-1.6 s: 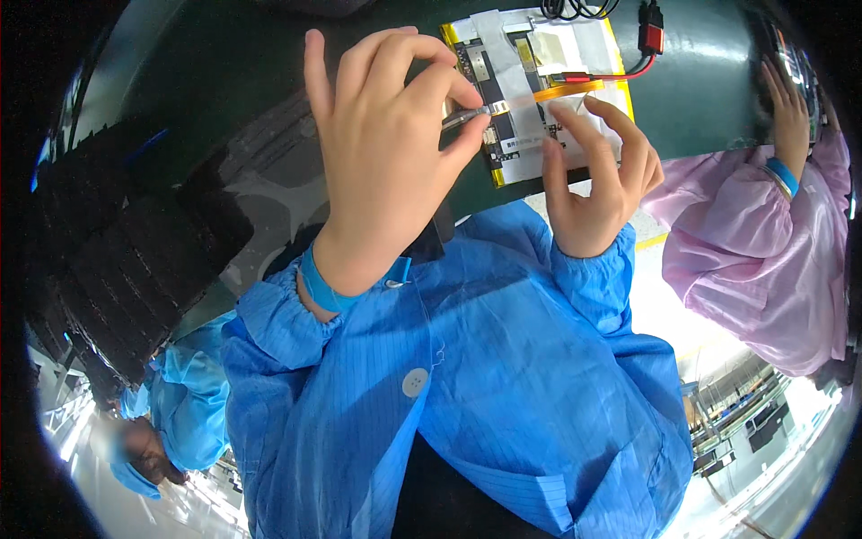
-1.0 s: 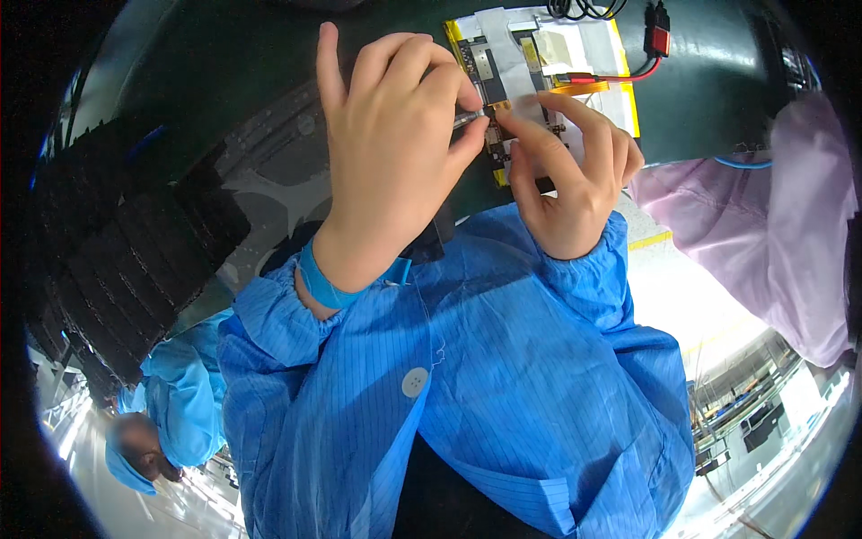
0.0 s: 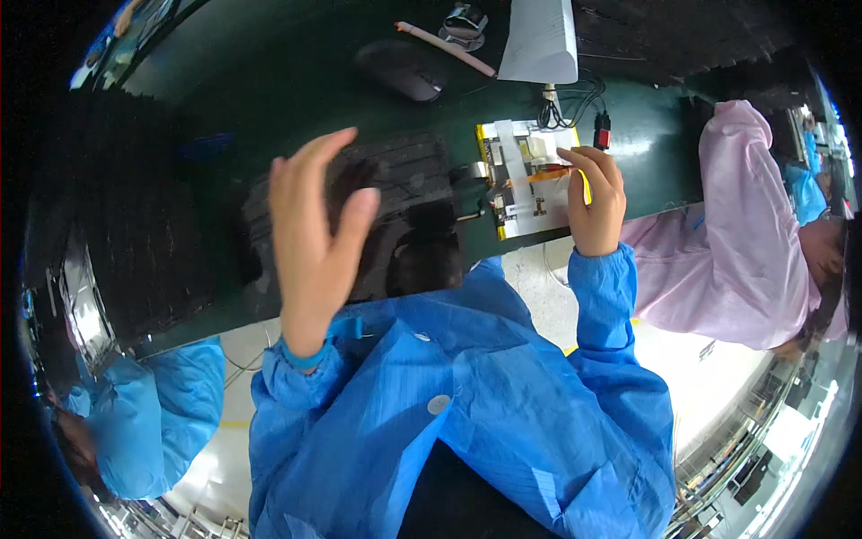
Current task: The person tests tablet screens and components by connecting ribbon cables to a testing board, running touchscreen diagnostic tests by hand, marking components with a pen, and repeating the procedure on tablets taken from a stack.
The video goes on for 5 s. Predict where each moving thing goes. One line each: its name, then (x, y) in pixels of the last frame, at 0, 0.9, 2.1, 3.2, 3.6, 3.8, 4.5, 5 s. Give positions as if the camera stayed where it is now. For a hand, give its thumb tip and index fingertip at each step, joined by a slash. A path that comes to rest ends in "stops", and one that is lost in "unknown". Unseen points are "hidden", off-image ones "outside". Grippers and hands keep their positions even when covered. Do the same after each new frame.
tablet screen: (366, 232) (366, 232) (340, 230) (329, 231) (332, 227) (327, 229) (334, 234) (307, 219)
clear protective film: (366, 232) (366, 232) (340, 230) (329, 231) (332, 227) (327, 229) (334, 234) (307, 219)
left hand: (373, 191)/(351, 140) (139, 486)/(91, 393) (244, 252)/(222, 213) (247, 281)/(220, 234) (284, 293)/(242, 233) (280, 298)/(241, 236) (239, 190)/(244, 175) (231, 271)/(253, 284)
right hand: (577, 174)/(567, 151) (563, 150)/(545, 133) (565, 144)/(550, 131) (520, 179)/(500, 169) (467, 197)/(453, 185) (465, 202)/(444, 190) (498, 200)/(474, 189) (488, 190)/(471, 161)

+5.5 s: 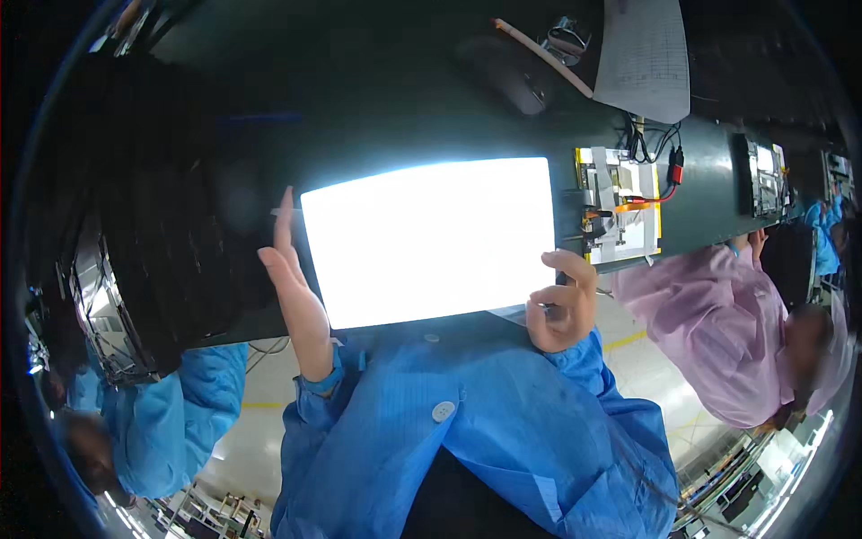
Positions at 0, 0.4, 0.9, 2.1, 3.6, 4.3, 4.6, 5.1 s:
clear protective film: (444, 249) (468, 278) (385, 345) (467, 261) (474, 251) (409, 292) (357, 308) (369, 276)
left hand: (263, 250)/(293, 192) (249, 249)/(273, 175) (226, 250)/(268, 188) (445, 348)/(437, 333) (277, 322)/(270, 231) (235, 281)/(274, 206) (370, 345)/(344, 277) (308, 241)/(280, 223)
right hand: (531, 292)/(538, 289) (547, 287)/(554, 291) (462, 441)/(434, 427) (486, 333)/(468, 315) (619, 232)/(611, 234) (570, 226)/(570, 220) (455, 276)/(439, 268) (536, 210)/(524, 190)

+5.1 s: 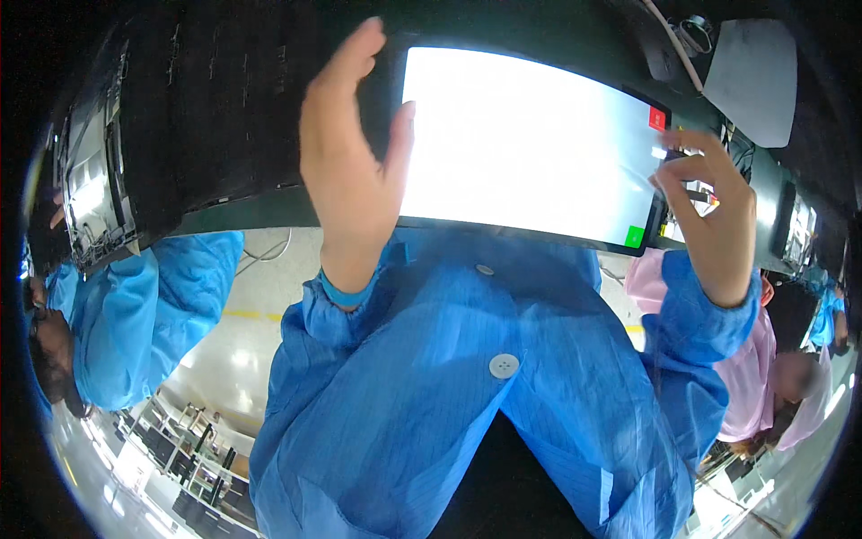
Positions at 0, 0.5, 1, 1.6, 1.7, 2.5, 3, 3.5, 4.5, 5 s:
tablet screen: (525, 146) (525, 146) (525, 146) (525, 146) (525, 146) (525, 146) (525, 146) (525, 146) (525, 146) (561, 155)
clear protective film: (539, 155) (354, 101) (283, 111) (481, 127) (501, 126) (553, 149) hidden hidden hidden (534, 150)
white USB cable: (714, 257) (714, 257) (714, 257) (714, 257) (714, 257) (714, 257) (714, 257) (714, 257) (634, 249) (719, 297)
left hand: (415, 103)/(403, 61) (346, 185)/(260, 98) (238, 160)/(159, 110) (454, 132)/(461, 87) (494, 145)/(511, 119) (594, 187)/(603, 136) (636, 291)/(652, 234) (460, 225)/(477, 159) (588, 245)/(616, 231) (458, 131)/(467, 81)
right hand: (668, 166)/(662, 143) (717, 149)/(596, 30) (794, 277)/(799, 262) (738, 281)/(746, 278) (739, 282)/(745, 277) (762, 388)/(733, 375) (753, 440)/(730, 436) (740, 514)/(731, 512) (640, 251)/(631, 242) (724, 293)/(715, 277)

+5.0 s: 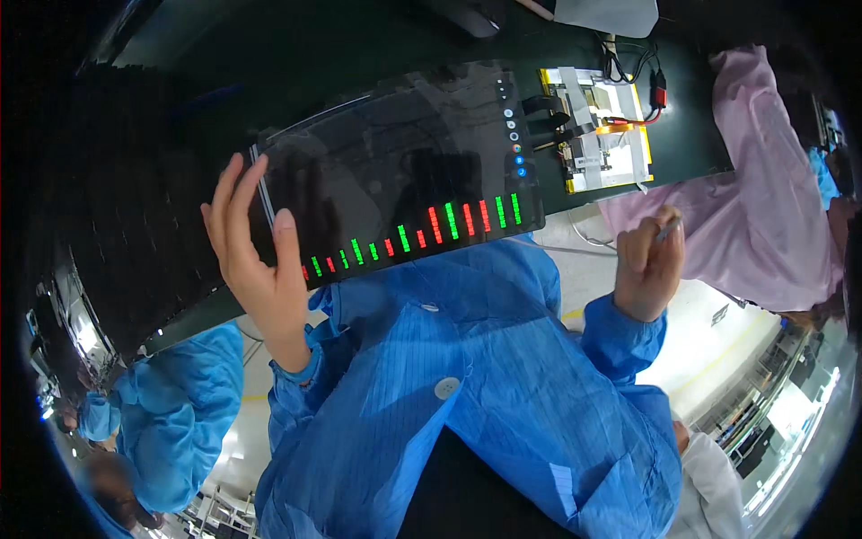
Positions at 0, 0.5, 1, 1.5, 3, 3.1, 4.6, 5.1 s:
tablet screen: (397, 175) (401, 172) (390, 181) (408, 182) (408, 182) (408, 182) (381, 184) (387, 185)
clear protective film: (397, 175) (399, 172) (389, 182) (408, 182) (408, 182) (408, 182) (381, 184) (387, 185)
white USB cable: (665, 232) (599, 164) (594, 156) (593, 159) (555, 168) (554, 167) (526, 181) (531, 180)
left hand: (284, 210)/(273, 168) (281, 234)/(258, 177) (284, 260)/(232, 219) (331, 234)/(326, 158) (438, 123)/(436, 64) (407, 131)/(402, 70) (235, 227)/(227, 151) (472, 160)/(444, 56)
right hand: (673, 225)/(653, 212) (597, 168)/(574, 168) (587, 164)/(567, 158) (586, 163)/(568, 151) (558, 180)/(569, 173) (556, 180)/(568, 173) (543, 188)/(536, 169) (549, 191)/(553, 177)

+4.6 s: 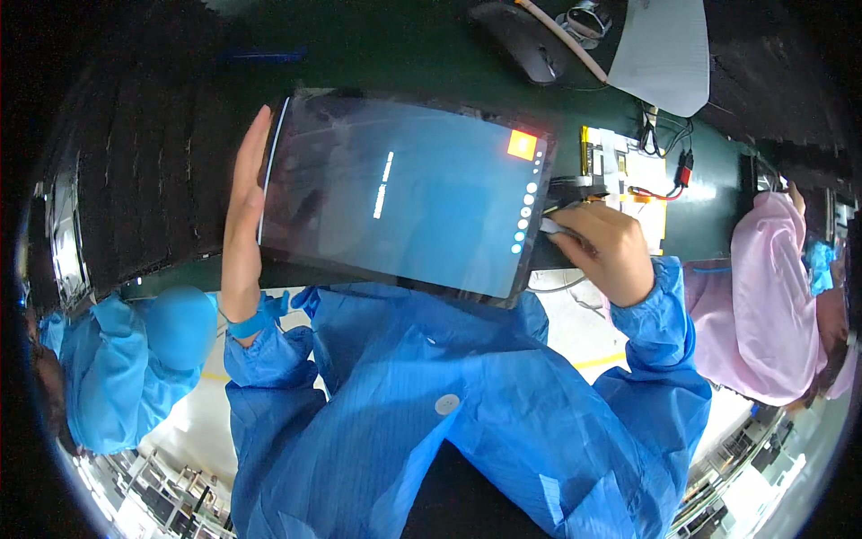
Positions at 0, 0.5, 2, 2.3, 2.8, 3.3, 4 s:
tablet screen: (407, 195) (415, 197) (415, 197) (409, 200) (382, 203) (378, 202) (384, 196)
clear protective film: (407, 195) (415, 197) (415, 197) (409, 200) (382, 203) (378, 202) (384, 196)
white USB cable: (551, 226) (549, 228) (542, 250) (541, 247) (527, 246) (523, 241) (525, 238)
left hand: (261, 190)/(271, 113) (508, 194)/(512, 88) (523, 195)/(545, 126) (369, 154)/(350, 82) (269, 161)/(272, 124) (269, 158)/(272, 125) (507, 232)/(534, 128)
right hand: (562, 238)/(559, 218) (567, 242)/(574, 229) (571, 266)/(583, 249) (567, 261)/(587, 250) (554, 260)/(567, 249) (544, 255)/(555, 241) (547, 250)/(556, 229)

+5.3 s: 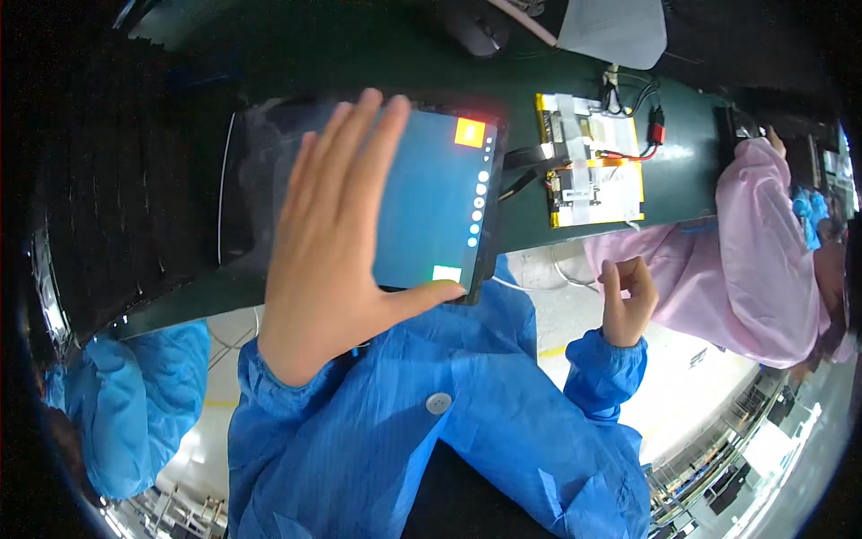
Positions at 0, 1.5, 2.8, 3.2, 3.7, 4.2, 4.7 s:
tablet screen: (377, 198) (377, 198) (364, 213) (360, 211) (380, 198) (363, 197) (338, 202)
clear protective film: (377, 198) (377, 198) (364, 213) (360, 211) (380, 198) (363, 197) (338, 202)
black cable with red plug: (657, 132) (677, 160) (528, 228) (521, 222) (514, 216) (514, 219) (516, 211)
left hand: (435, 280)/(402, 116) (344, 309)/(338, 266) (227, 168)/(210, 132) (234, 173)/(221, 134) (293, 183)/(237, 97) (479, 204)/(458, 96) (380, 330)/(390, 291)
right hand: (609, 263)/(617, 277) (677, 164)/(682, 144) (545, 248)/(552, 229) (546, 249)/(547, 219) (531, 228)/(539, 208) (543, 232)/(549, 211) (472, 26)/outside

